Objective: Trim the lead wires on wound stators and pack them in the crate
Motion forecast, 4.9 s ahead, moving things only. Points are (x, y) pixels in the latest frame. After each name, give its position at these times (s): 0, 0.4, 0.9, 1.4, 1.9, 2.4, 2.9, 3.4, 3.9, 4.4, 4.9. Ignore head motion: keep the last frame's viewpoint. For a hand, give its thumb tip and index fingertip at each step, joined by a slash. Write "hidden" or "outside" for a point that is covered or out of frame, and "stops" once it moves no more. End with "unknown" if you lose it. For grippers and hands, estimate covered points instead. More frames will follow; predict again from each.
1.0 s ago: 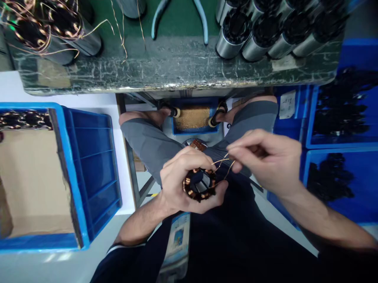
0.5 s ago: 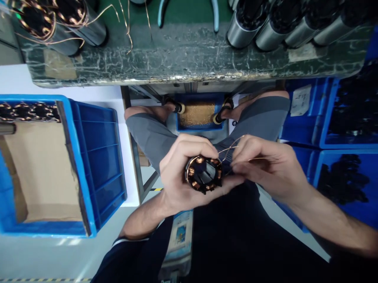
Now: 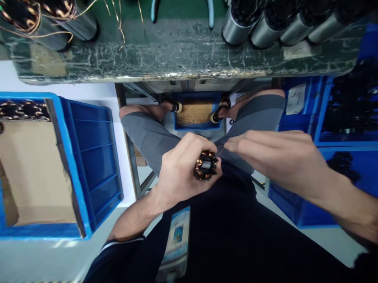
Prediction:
copper-wound stator: (206, 165) (213, 180) (213, 169) (225, 186) (225, 189) (223, 180) (169, 32) (170, 27) stops
copper-wound stator: (71, 14) (71, 14) (71, 14) (71, 14) (71, 14) (71, 14) (71, 14) (55, 19) (80, 100) (166, 166) (188, 147)
left hand: (216, 161)/(217, 156) (225, 174)/(228, 163) (205, 167)/(213, 212) (241, 185)/(238, 186) (236, 189)/(230, 184) (243, 199)/(238, 181) (188, 45)/(158, 16) (90, 34)/(67, 24) unknown
right hand: (236, 152)/(226, 156) (225, 171)/(232, 170) (232, 186)/(248, 192) (251, 188)/(269, 187) (253, 198)/(263, 209) (255, 183)/(271, 198) (223, 178)/(202, 172) (225, 181)/(213, 170) (228, 139)/(209, 121) (267, 178)/(251, 200) (228, 176)/(226, 166)

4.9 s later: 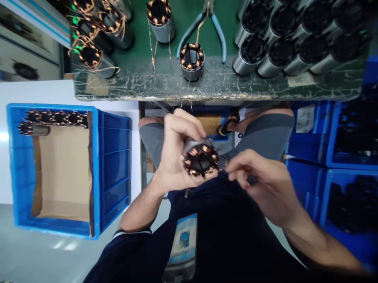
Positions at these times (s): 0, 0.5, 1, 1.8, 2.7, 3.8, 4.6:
copper-wound stator: (201, 159) (194, 156) (187, 154) (206, 188) (216, 194) (228, 188) (228, 190)
left hand: (228, 173)/(189, 135) (212, 161)/(214, 152) (198, 145)/(192, 143) (228, 192)/(218, 177) (226, 189)/(224, 179) (236, 199)/(242, 184) (230, 187)/(241, 181)
right hand: (235, 188)/(234, 179) (224, 193)/(235, 206) (211, 217)/(226, 229) (215, 173)/(222, 172) (227, 183)/(225, 186) (262, 202)/(253, 185) (252, 213)/(254, 205)

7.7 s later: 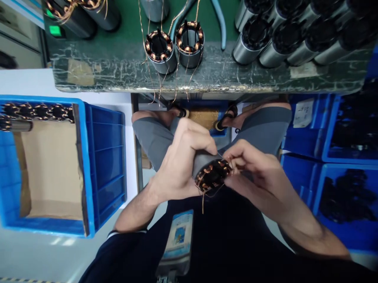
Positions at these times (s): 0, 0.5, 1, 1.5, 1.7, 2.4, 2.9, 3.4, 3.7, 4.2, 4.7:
copper-wound stator: (211, 171) (204, 157) (198, 152) (217, 170) (213, 181) (210, 172) (217, 191) (226, 187) (225, 186) (223, 190) (206, 174)
left hand: (227, 188)/(212, 151) (216, 156)/(219, 151) (211, 146)/(201, 142) (235, 186)/(223, 145) (234, 188)/(218, 166) (216, 170)/(215, 162) (243, 204)/(228, 177) (236, 208)/(230, 183) (234, 199)/(237, 182) (240, 195)/(232, 191) (220, 181)/(212, 166)
right hand: (228, 184)/(231, 175) (228, 188)/(241, 199) (215, 199)/(224, 210) (219, 162)/(216, 160) (225, 163)/(224, 166) (238, 168)/(226, 142) (247, 199)/(266, 211) (239, 185)/(244, 199) (257, 207)/(254, 194) (252, 196)/(261, 204) unknown

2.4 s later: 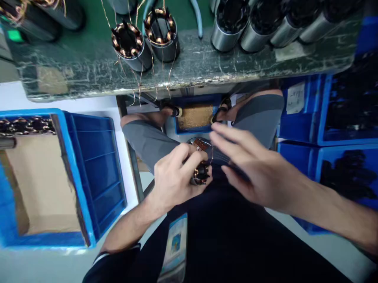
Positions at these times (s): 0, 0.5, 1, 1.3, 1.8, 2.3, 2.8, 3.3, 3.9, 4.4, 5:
copper-wound stator: (199, 171) (205, 189) (218, 184) (215, 183) (212, 187) (197, 172) (139, 165) (96, 66) (94, 34) stops
copper-wound stator: (64, 11) (64, 11) (64, 11) (64, 11) (64, 11) (64, 11) (82, 8) (127, 130) (201, 172) (177, 182) (195, 163)
left hand: (206, 168)/(203, 159) (228, 202)/(216, 173) (228, 205)/(222, 179) (226, 195)/(228, 178) (229, 191)/(224, 187) (207, 180)/(200, 164) (133, 175)/(133, 158) (88, 65)/(61, 49) (222, 223)/(207, 149) (211, 209)/(185, 175) (218, 181)/(178, 143)
right hand: (227, 163)/(210, 138) (234, 196)/(254, 206) (229, 181)/(236, 194) (248, 202)/(245, 188) (242, 191)/(252, 198) unknown

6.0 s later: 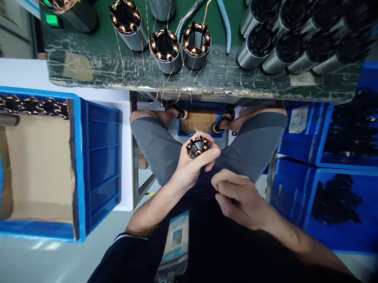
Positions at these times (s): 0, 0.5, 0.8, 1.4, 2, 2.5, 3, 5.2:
copper-wound stator: (199, 149) (216, 172) (210, 181) (209, 177) (216, 193) (215, 187) (227, 197) (135, 51)
copper-wound stator: (74, 11) (74, 11) (74, 11) (74, 11) hidden hidden hidden (45, 25)
left hand: (219, 150)/(208, 142) (231, 187)/(226, 146) (233, 191)/(216, 170) (217, 174)/(216, 169) (238, 212)/(232, 181) (230, 198)/(222, 191) (231, 193)/(228, 185) (70, 12)/(42, 3)
right hand: (220, 199)/(235, 206) (220, 163)/(219, 158) (221, 159)/(224, 165) unknown

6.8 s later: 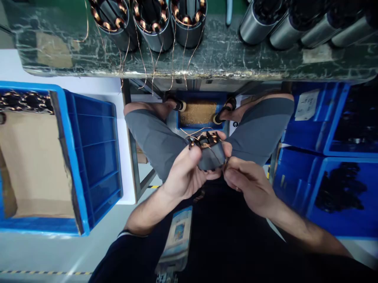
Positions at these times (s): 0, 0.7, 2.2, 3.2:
copper-wound stator: (209, 151) (197, 150) (199, 171) (227, 165)
left hand: (199, 149)/(222, 142) (215, 147)/(207, 143) (222, 176)/(211, 164) (187, 164)/(202, 210)
right hand: (224, 174)/(235, 188) (210, 193)/(219, 202) (225, 171)/(220, 167) (238, 180)/(250, 188)

